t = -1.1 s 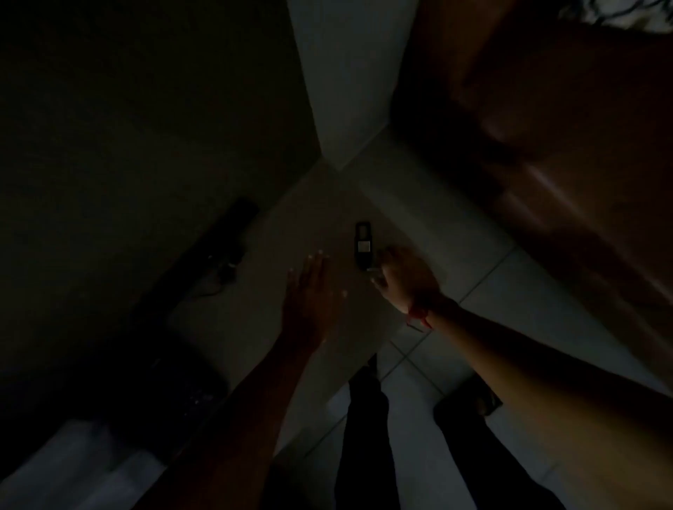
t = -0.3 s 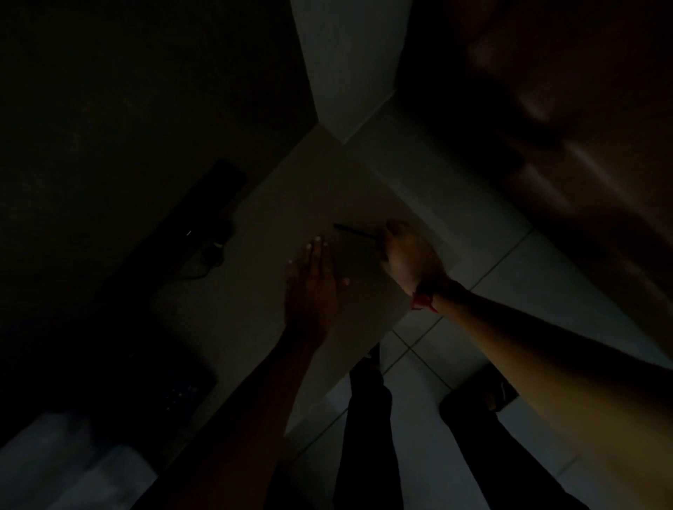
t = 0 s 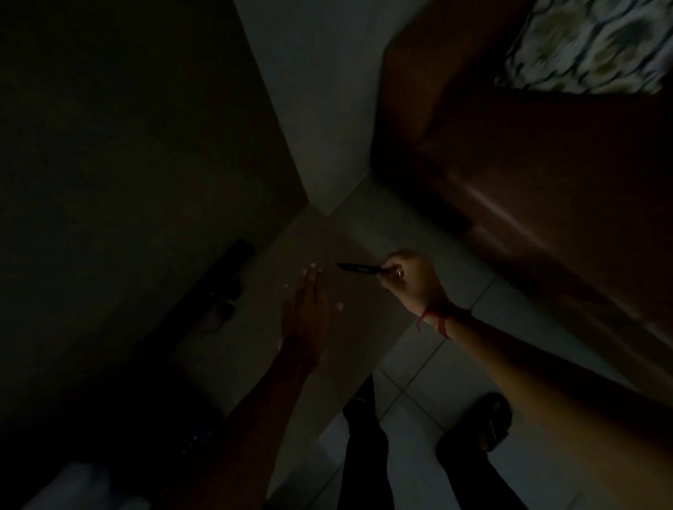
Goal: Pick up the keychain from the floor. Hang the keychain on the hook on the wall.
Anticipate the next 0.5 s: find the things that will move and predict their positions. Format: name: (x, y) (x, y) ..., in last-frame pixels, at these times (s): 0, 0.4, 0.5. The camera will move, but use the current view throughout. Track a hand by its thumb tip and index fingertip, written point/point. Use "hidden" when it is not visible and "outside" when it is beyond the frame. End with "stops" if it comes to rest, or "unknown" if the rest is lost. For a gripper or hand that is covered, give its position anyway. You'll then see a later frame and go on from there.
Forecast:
black keychain tag with key: (363, 269) outside hidden
left hand: (337, 302)/(317, 269) outside unknown
right hand: (384, 272)/(385, 270) outside unknown

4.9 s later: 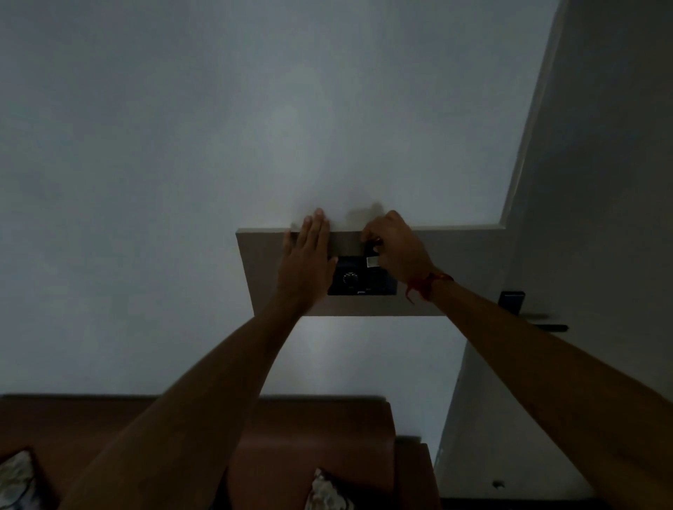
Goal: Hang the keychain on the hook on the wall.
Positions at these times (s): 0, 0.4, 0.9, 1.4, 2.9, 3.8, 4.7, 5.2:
right hand: (389, 249)/(369, 243) (396, 251)/(391, 238) (378, 236)/(384, 242) (385, 241)/(392, 243) (374, 247)/(375, 240) (364, 237)/(365, 242) (376, 256)/(374, 244) (384, 259)/(375, 252)

